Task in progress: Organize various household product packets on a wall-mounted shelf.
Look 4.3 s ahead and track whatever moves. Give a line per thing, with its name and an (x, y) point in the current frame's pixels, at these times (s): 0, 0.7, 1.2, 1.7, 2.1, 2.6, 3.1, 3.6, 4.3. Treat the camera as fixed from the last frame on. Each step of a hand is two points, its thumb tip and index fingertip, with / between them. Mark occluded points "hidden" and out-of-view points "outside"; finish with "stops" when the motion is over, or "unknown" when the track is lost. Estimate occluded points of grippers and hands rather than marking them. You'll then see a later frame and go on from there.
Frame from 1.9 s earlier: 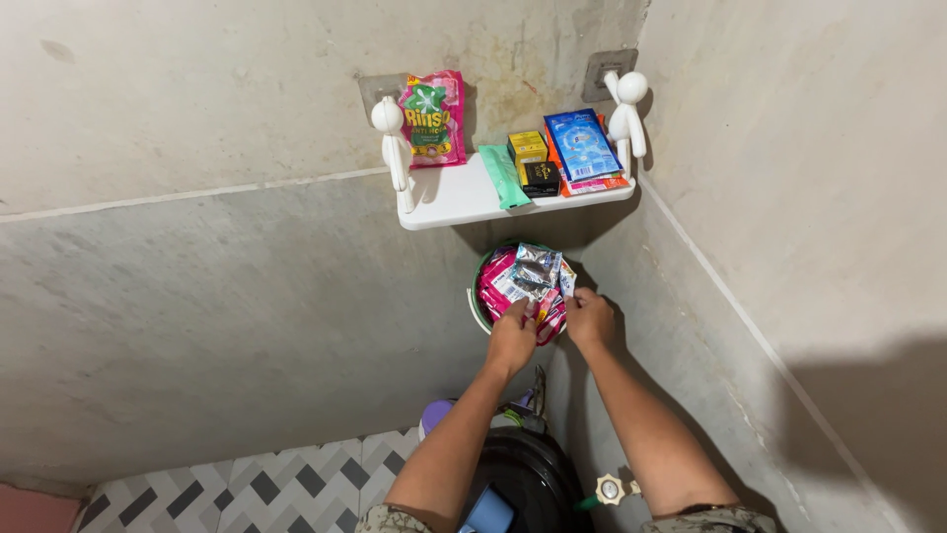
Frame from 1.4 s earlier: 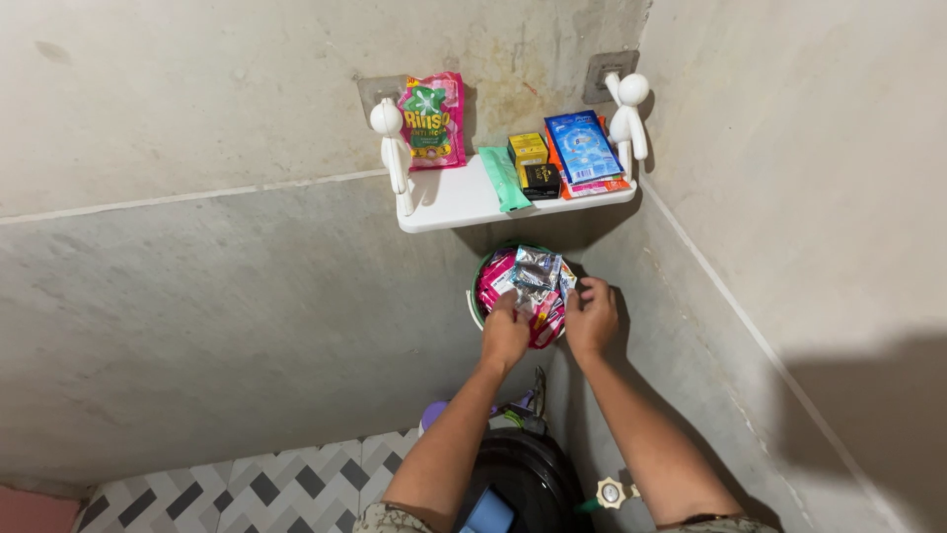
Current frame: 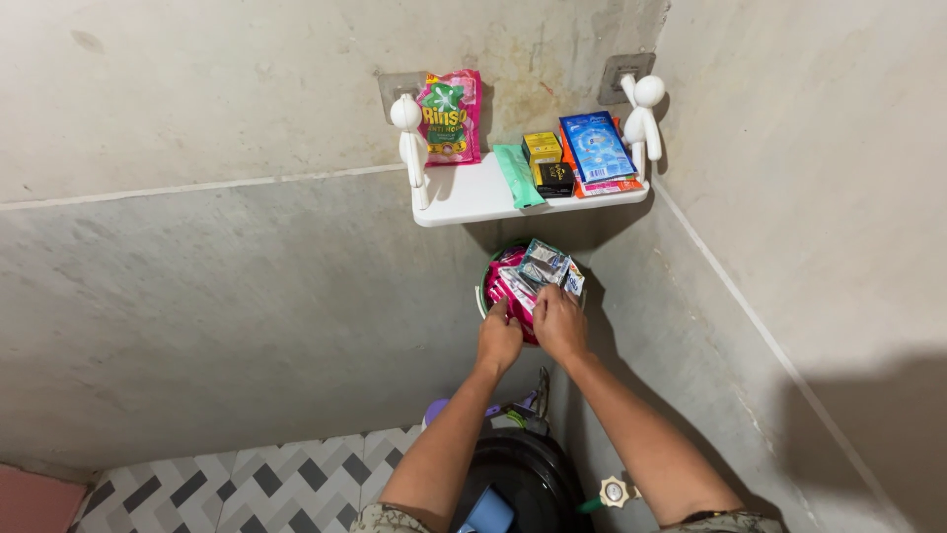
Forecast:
pink Rinso detergent sachet: (450, 117) (450, 117) (450, 117) (450, 117) (450, 117) (450, 117) (450, 117) (450, 117) (443, 77)
pink Rinso detergent sachet: (516, 289) (519, 277) (516, 273) (508, 266) (477, 198) (465, 191) (453, 172) (459, 167) (476, 153)
left hand: (512, 316)/(503, 295) (514, 312)/(499, 289) (508, 297)/(495, 280) (488, 286)/(486, 285) (460, 222)/(447, 207) (447, 202)/(433, 200) (464, 225)/(456, 196) (469, 225)/(456, 190) (439, 115)/(417, 67)
right hand: (540, 299)/(542, 298) (556, 285)/(551, 288) (556, 287)/(553, 287) (528, 289)/(528, 278) (500, 218)/(498, 205) (487, 220)/(500, 187) (479, 191)/(478, 183) (491, 196)/(503, 172) (471, 100)/(488, 67)

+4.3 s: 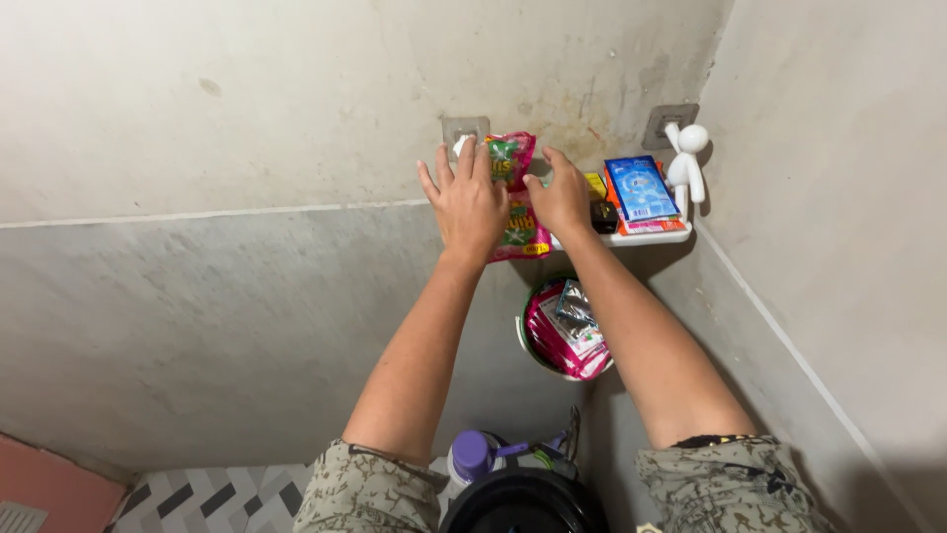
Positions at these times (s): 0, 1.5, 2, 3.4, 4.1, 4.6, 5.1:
pink Rinso detergent sachet: (507, 160) (513, 153) (511, 160) (543, 154) (528, 172) (522, 198) (521, 200)
pink Rinso detergent sachet: (519, 228) (519, 228) (524, 223) (530, 226) (564, 266) stops
left hand: (496, 187)/(482, 146) (517, 208)/(515, 181) (565, 282)/(540, 226) (527, 256)/(540, 233) (527, 243)/(517, 231) (528, 249)/(527, 231) (523, 256)/(520, 220)
right hand: (527, 175)/(545, 147) (539, 165)/(538, 155) (531, 171)/(547, 149) (563, 153)/(564, 152) (547, 170)/(547, 171) (539, 202)/(546, 168) (540, 191)/(537, 181)

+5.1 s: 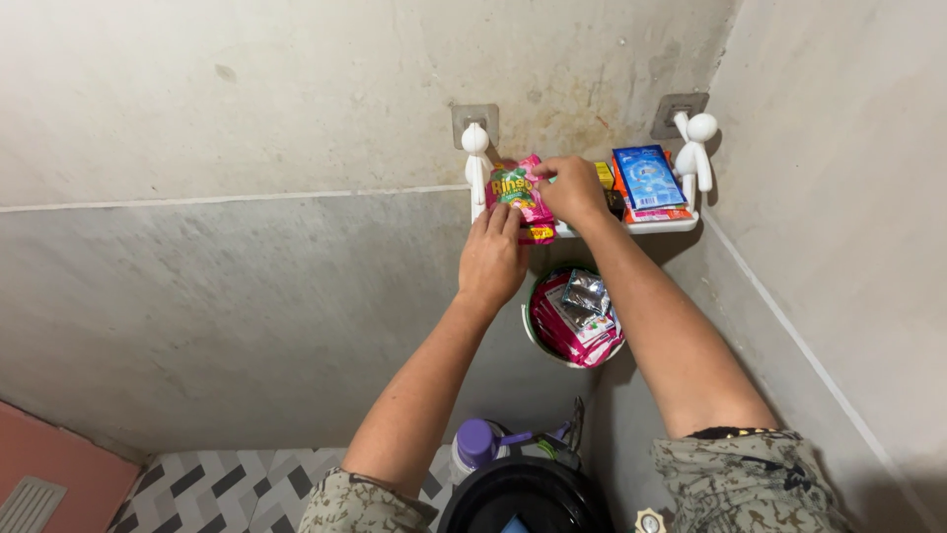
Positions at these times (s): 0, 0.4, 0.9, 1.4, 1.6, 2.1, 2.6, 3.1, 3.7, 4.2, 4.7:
pink Rinso detergent sachet: (516, 190) (532, 213) stops
pink Rinso detergent sachet: hidden hidden hidden hidden hidden (558, 335) (560, 339) (565, 342) (569, 330) (561, 334) (561, 275)
left hand: (518, 245)/(516, 209) (538, 274)/(536, 235) (556, 362)/(552, 329) (567, 381)/(563, 352) (561, 382)/(558, 356) (556, 379)/(553, 351) (560, 373)/(555, 352) (560, 370)/(552, 347) (552, 350)/(543, 333) (542, 341)/(515, 317) (541, 281)/(515, 241)
right hand: (537, 181)/(534, 171) (571, 224)/(569, 209) (600, 337)/(597, 326) (581, 370)/(588, 346) (577, 381)/(591, 354) (581, 358)/(582, 357) (577, 357)/(578, 357) (592, 323)/(587, 331) (610, 317)/(600, 313) (596, 338)/(587, 324) (590, 297)/(582, 288)

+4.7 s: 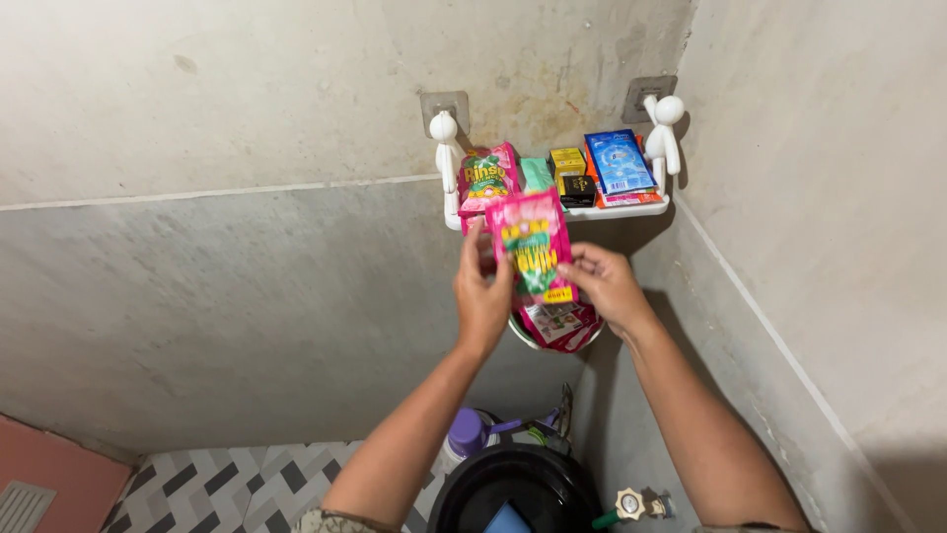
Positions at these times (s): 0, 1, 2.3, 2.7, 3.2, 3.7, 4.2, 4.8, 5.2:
pink Rinso detergent sachet: (531, 247) (484, 169) (487, 181) stops
pink Rinso detergent sachet: hidden hidden hidden hidden hidden (534, 306) (546, 302) (536, 297) (528, 263)
left hand: (509, 254)/(481, 215) (488, 212)/(484, 181) (513, 329)/(515, 304) (515, 334)/(516, 309) (517, 332)/(517, 307) (518, 328)/(516, 303) (531, 323)/(513, 309) (518, 304)/(497, 285) (509, 274)/(495, 249)
right hand: (561, 268)/(553, 259) (501, 172)/(501, 170) (529, 348)/(537, 328) (533, 346)/(543, 321) (535, 343)/(540, 325) (555, 306)/(558, 308) (569, 286)/(568, 287) (569, 301)/(559, 287) (562, 276)/(558, 276)

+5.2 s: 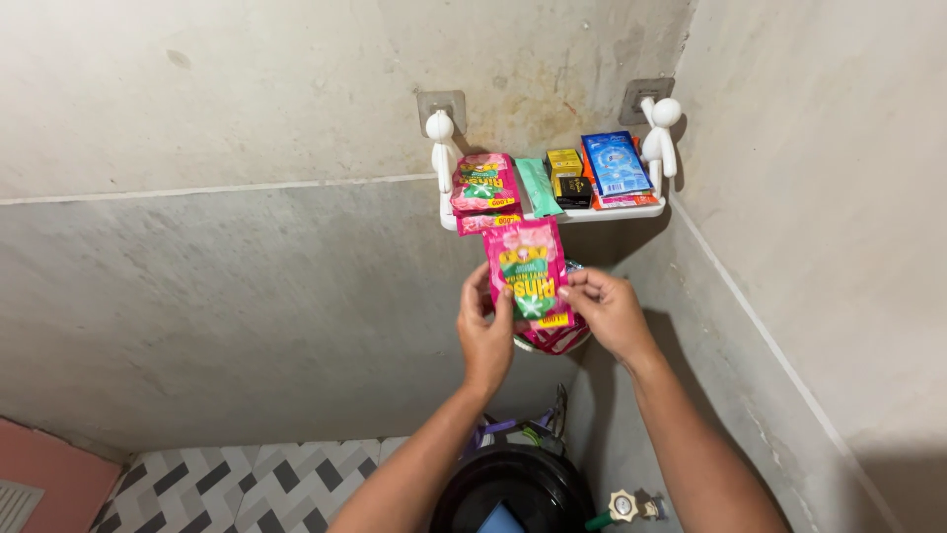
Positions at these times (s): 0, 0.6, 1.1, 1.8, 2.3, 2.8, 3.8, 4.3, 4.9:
pink Rinso detergent sachet: (528, 275) (485, 166) (479, 164) (487, 183) stops
pink Rinso detergent sachet: hidden hidden hidden hidden hidden hidden (528, 310) (526, 311) (522, 280)
left hand: (508, 288)/(494, 262) (468, 171)/(458, 148) (484, 188)/(468, 176) (499, 241)/(489, 209) (526, 326)/(523, 304) (531, 342)/(524, 321) (529, 344)/(521, 327) (524, 324)/(523, 316) (504, 306)/(488, 275)
right hand: (563, 289)/(559, 289) (505, 156)/(507, 158) (497, 163)/(498, 161) (547, 209)/(545, 199) (554, 318)/(548, 311) (557, 334)/(557, 329) (551, 306)/(550, 304) (556, 303)/(550, 309) (555, 303)/(550, 291)

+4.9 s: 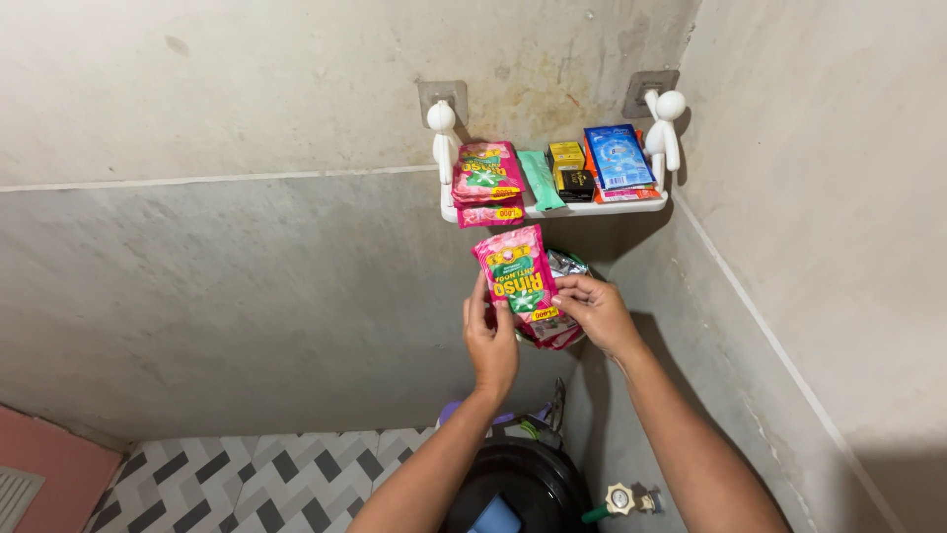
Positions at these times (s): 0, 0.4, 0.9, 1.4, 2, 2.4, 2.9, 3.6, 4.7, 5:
pink Rinso detergent sachet: (519, 275) (497, 177) (466, 143) (466, 149) (476, 166) stops
silver and white Molto sachet: (565, 265) (565, 265) (565, 265) (565, 265) (565, 265) (565, 265) (565, 265) (565, 265) (526, 279) (529, 279)
left hand: (501, 301)/(484, 268) (470, 202)/(453, 164) (461, 170)/(458, 145) (468, 183)/(460, 162) (495, 208)/(487, 171) (527, 272)/(527, 240) (522, 313)/(522, 288) (521, 317)/(517, 292) (524, 314)/(520, 288) (533, 317)/(527, 292)
right hand: (553, 298)/(549, 284) (532, 205)/(532, 190) (501, 156)/(502, 142) (499, 151)/(491, 146) (543, 165)/(541, 150) (569, 257)/(566, 246) (535, 326)/(540, 302) (538, 320)/(541, 301) (562, 288)/(562, 290) (563, 292)/(560, 291)

